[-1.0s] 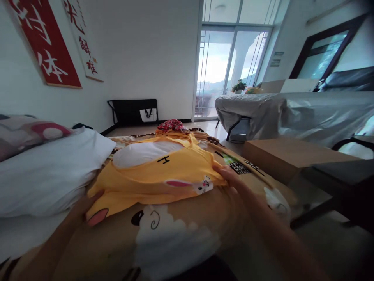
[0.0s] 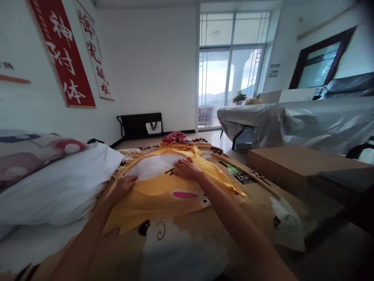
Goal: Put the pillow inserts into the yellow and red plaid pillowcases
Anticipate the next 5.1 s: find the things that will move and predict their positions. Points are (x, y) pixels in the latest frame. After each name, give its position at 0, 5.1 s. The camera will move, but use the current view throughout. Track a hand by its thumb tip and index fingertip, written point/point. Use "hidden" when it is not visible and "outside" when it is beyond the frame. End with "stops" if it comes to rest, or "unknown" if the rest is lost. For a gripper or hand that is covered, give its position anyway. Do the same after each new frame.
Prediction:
yellow rabbit-print pillowcase: (167, 191) (135, 147)
right hand: (175, 171)/(176, 167) (193, 129)/(182, 105)

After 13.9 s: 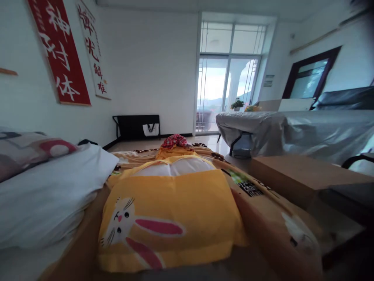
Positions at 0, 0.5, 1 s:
yellow rabbit-print pillowcase: hidden (170, 210) (174, 219)
white pillow insert: hidden (175, 176) (171, 183)

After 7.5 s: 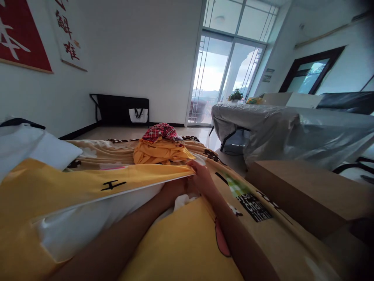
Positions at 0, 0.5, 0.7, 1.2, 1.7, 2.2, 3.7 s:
yellow rabbit-print pillowcase: (146, 219) (148, 218) (147, 219) (142, 221) (143, 224) (143, 224) (141, 227)
white pillow insert: (96, 221) (92, 228) (90, 228) (97, 220) (101, 216) (96, 218) (96, 219)
left hand: (190, 182)/(192, 176) (192, 186)/(196, 183) (190, 180)/(194, 175) (189, 174)/(187, 168) (190, 173)/(191, 171) (195, 183)/(198, 176) (187, 176)/(188, 171)
right hand: (191, 176)/(186, 170) (192, 175)/(188, 171) (188, 174)/(187, 170) (182, 173)/(185, 170) (195, 176)/(188, 170) (195, 181)/(187, 174) (193, 180)/(183, 174)

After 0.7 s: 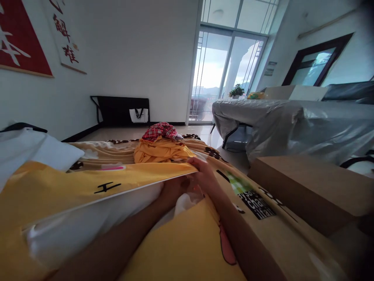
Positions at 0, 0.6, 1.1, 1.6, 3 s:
yellow rabbit-print pillowcase: (146, 219) (141, 221) (143, 223) (143, 224) (141, 226)
white pillow insert: (91, 229) (98, 220) (102, 217) (97, 219) (98, 219)
left hand: (190, 179)/(194, 174) (189, 172)/(187, 167) (190, 172)/(191, 169) (195, 181)/(198, 175) (187, 175)/(188, 169)
right hand: (187, 173)/(185, 168) (180, 172)/(184, 169) (195, 174)/(187, 169) (194, 179)/(186, 172) (192, 178)/(182, 173)

